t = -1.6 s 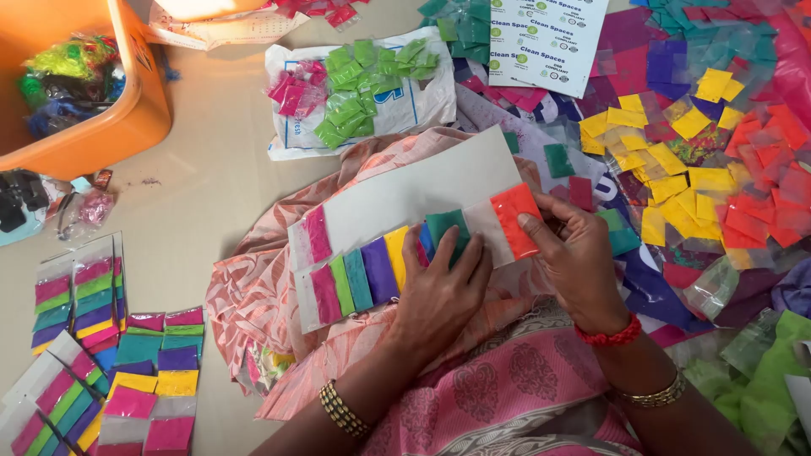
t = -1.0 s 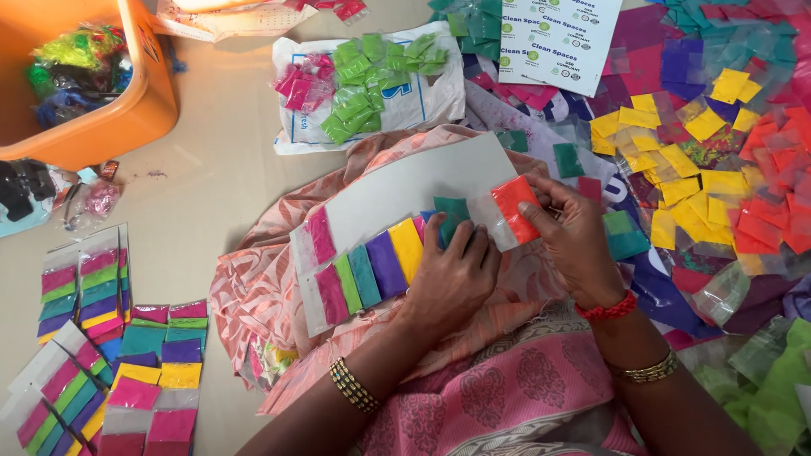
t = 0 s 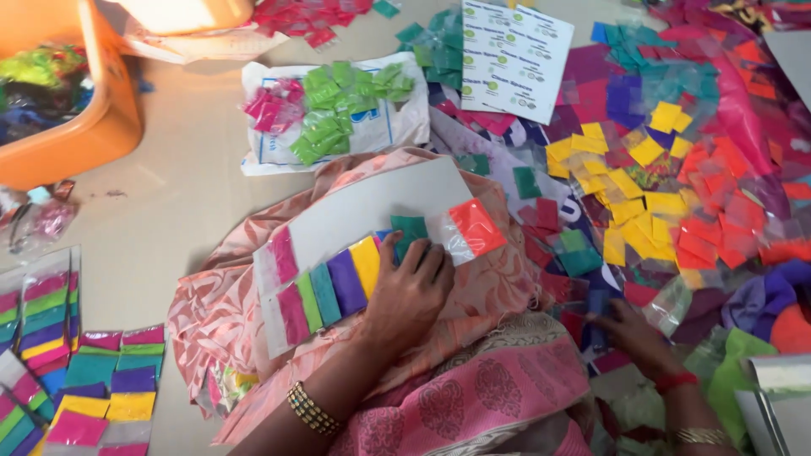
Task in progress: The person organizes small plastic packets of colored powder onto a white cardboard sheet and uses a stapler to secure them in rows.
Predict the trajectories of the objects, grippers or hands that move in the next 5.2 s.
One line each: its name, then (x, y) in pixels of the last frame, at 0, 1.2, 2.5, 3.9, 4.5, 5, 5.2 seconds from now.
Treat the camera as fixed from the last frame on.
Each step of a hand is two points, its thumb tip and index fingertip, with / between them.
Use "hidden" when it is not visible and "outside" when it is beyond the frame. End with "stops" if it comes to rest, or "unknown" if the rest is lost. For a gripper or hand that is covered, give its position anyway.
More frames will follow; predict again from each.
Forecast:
white cardboard sheet with rows of colored packets: (365, 247) (360, 241) (366, 242) (406, 218) (482, 132) (491, 202) (429, 277)
blue stapler: (597, 317) (485, 266) (544, 271) hidden hidden hidden hidden
magenta powder packet: (283, 256) (283, 256) (283, 256) (377, 137) (569, 67) (594, 104) (512, 190)
orange powder packet: (476, 227) (476, 227) (476, 227) (520, 333) (441, 370) (347, 415) (312, 395)
left hand: (442, 285)/(444, 256) (453, 276)/(452, 255) (447, 282)/(449, 265) (296, 222)/(298, 211) (300, 75)/outside (352, 302)/(365, 280) (343, 300)/(352, 282)
right hand: (592, 316)/(595, 309) (478, 246)/(479, 263) (539, 264)/(528, 266) (491, 211)/(475, 208) (556, 131)/(533, 104) (555, 163)/(528, 159) (496, 219)/(479, 217)

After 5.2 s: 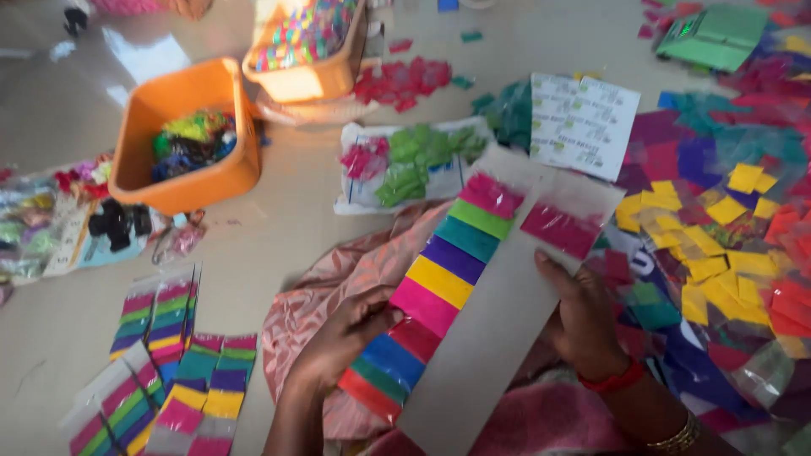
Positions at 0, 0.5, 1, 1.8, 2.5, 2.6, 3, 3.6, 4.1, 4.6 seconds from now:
white cardboard sheet with rows of colored packets: (479, 304) (477, 306) (486, 306) (484, 325) (443, 311) (434, 314) (433, 312) (437, 308) (447, 297) (468, 300)
magenta powder packet: (559, 229) (533, 263) (534, 262) (546, 269) (521, 273) stops
orange powder packet: (369, 396) (367, 396) (374, 396) (380, 410) (338, 391) stops
left hand: (401, 317)/(409, 303) (384, 356)/(397, 318) (375, 382)/(383, 331) (379, 372)/(378, 324) (496, 368)/(487, 319) (492, 369)/(484, 319) (486, 364)/(480, 319) (491, 367)/(484, 313) (494, 366)/(486, 317) (409, 270)/(403, 248)
right hand: (544, 255)/(528, 253) (536, 286)/(527, 287) (541, 286)/(528, 288) (539, 294)/(527, 290) (544, 298)/(526, 300) (580, 290)/(573, 283) (641, 321)/(667, 304) (622, 314)/(654, 293) (628, 321)/(647, 304) (641, 326)/(664, 323)

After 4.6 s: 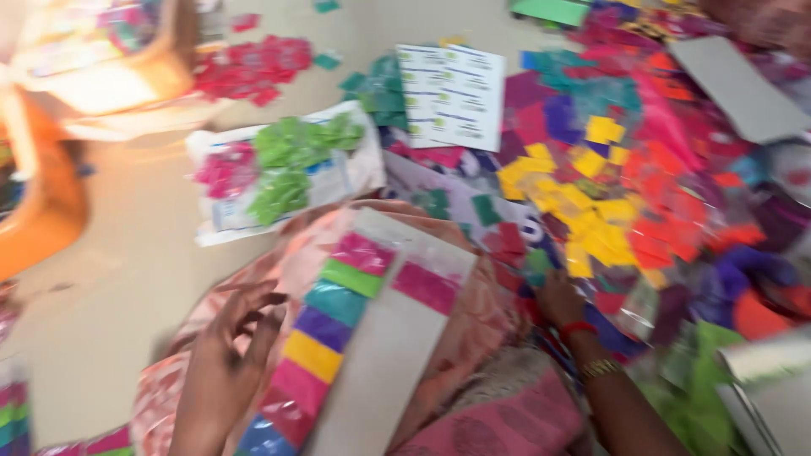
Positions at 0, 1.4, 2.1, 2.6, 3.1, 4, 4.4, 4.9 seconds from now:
white cardboard sheet with rows of colored packets: (355, 348) (355, 348) (355, 348) (323, 367) (338, 359) (332, 354) (336, 357) (329, 366)
light green powder packet: hidden (339, 148) (371, 245) (384, 359) (371, 356) (354, 370) (355, 372) (357, 379)
magenta powder packet: (426, 288) (426, 288) (426, 288) (426, 288) (426, 288) (426, 288) (403, 319) (409, 307)
left hand: (280, 316)/(270, 288) (293, 328)/(269, 294) (286, 326)/(266, 283) (364, 388)/(354, 343) (390, 400)/(374, 364) (372, 416)/(361, 375) (376, 418)/(363, 379) (377, 425)/(363, 384)
right hand: (532, 286)/(550, 278) (355, 180)/(349, 160) (409, 222)/(394, 210) (402, 325)/(383, 293) (427, 338)/(409, 287) (427, 311)/(421, 280) (420, 364)/(401, 312) (443, 361)/(408, 331)

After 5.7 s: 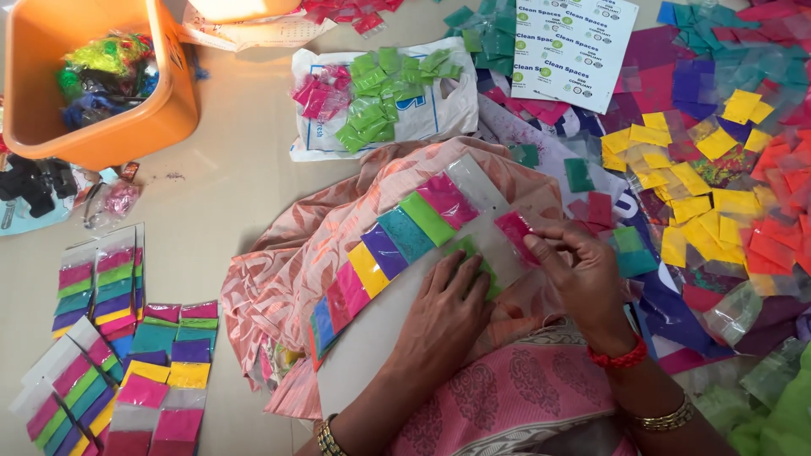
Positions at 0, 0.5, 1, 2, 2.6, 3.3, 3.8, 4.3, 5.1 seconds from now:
light green powder packet: (475, 263) (470, 259) (471, 262) (472, 259) (462, 257) (459, 254) (455, 254) (449, 255) (458, 254)
magenta powder packet: (520, 237) (493, 247) (502, 247) (487, 246) (483, 252) (481, 257) (480, 258) (480, 258) (476, 246)
left hand: (490, 308)/(484, 277) (494, 303)/(480, 272) (483, 304)/(479, 274) (483, 307)/(479, 276) (479, 307)/(480, 274) (476, 312)/(477, 281) (475, 311)/(472, 284) (477, 306)/(469, 277) (471, 308)/(469, 271)
right hand: (532, 242)/(532, 235) (504, 261)/(506, 248) (518, 258)/(513, 245) (500, 270)/(499, 250) (496, 278)/(492, 255) (502, 279)/(489, 261) (530, 245)/(523, 231) (527, 245)/(521, 228) (490, 273)/(485, 242)

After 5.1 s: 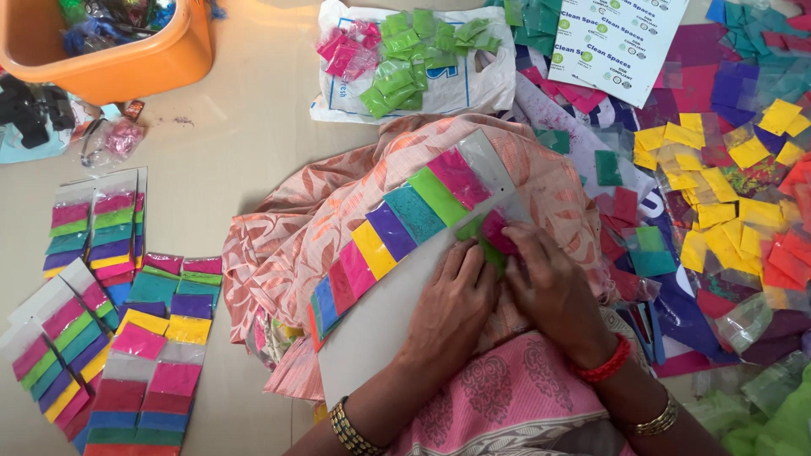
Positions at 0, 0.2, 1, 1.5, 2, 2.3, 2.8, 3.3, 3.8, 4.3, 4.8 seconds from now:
blue stapler: (642, 329) hidden hidden hidden hidden hidden hidden hidden hidden (690, 318) (602, 299)
magenta powder packet: (499, 232) (528, 216) (540, 212) (540, 212) (544, 211) (547, 204) (545, 209) (544, 201) stops
left hand: (488, 295)/(489, 257) (486, 294)/(484, 265) (498, 288)/(486, 264) (493, 290)/(488, 266) (491, 290)/(492, 258) (499, 287)/(502, 249) (500, 281)/(501, 246) (498, 281)/(498, 246) (493, 283)/(494, 242) (485, 284)/(489, 242) (493, 283)/(495, 245)
right hand: (508, 261)/(508, 228) (567, 213)/(567, 194) (535, 231)/(532, 206) (525, 233)/(529, 201) (521, 233)/(536, 194) (522, 229)/(545, 185) (550, 225)/(555, 196) (628, 325)/(648, 317) (625, 306)/(655, 287) (738, 299)/(698, 288) (613, 260)/(571, 270)

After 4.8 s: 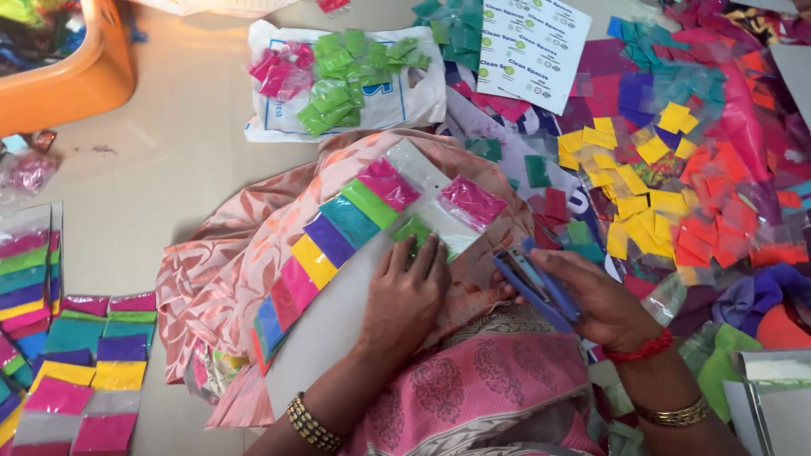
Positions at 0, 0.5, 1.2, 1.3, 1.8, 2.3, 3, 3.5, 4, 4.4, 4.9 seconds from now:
blue stapler: (535, 289) (499, 270) (489, 255) (491, 254) (493, 247) (488, 252) hidden hidden hidden hidden hidden
light green powder packet: (416, 234) (420, 233) (426, 230) (426, 230) (429, 226) (430, 228) (420, 229) (420, 234) (435, 236) (436, 239) (428, 238)
teal powder packet: (537, 171) (537, 171) (537, 171) (537, 171) (537, 171) (537, 171) (537, 171) (537, 171) (537, 171) (541, 170) (520, 89)
left hand: (437, 281)/(436, 245) (444, 279)/(440, 240) (445, 277)/(442, 236) (446, 275)/(442, 233) (451, 275)/(447, 237) (451, 277)/(446, 246) (447, 282)/(443, 258) (433, 289)/(434, 255) (440, 294)/(436, 264) (444, 293)/(440, 265) (436, 294)/(430, 260)
right hand: (539, 251)/(506, 264) (485, 237)/(473, 259) (464, 228)/(476, 251) (467, 227)/(478, 250) (471, 224)/(483, 255) (470, 227)/(473, 243) (573, 306)/(608, 303) (577, 295)/(602, 286) (545, 180)/(560, 176) (549, 191)/(569, 190) (557, 129)/(560, 128)

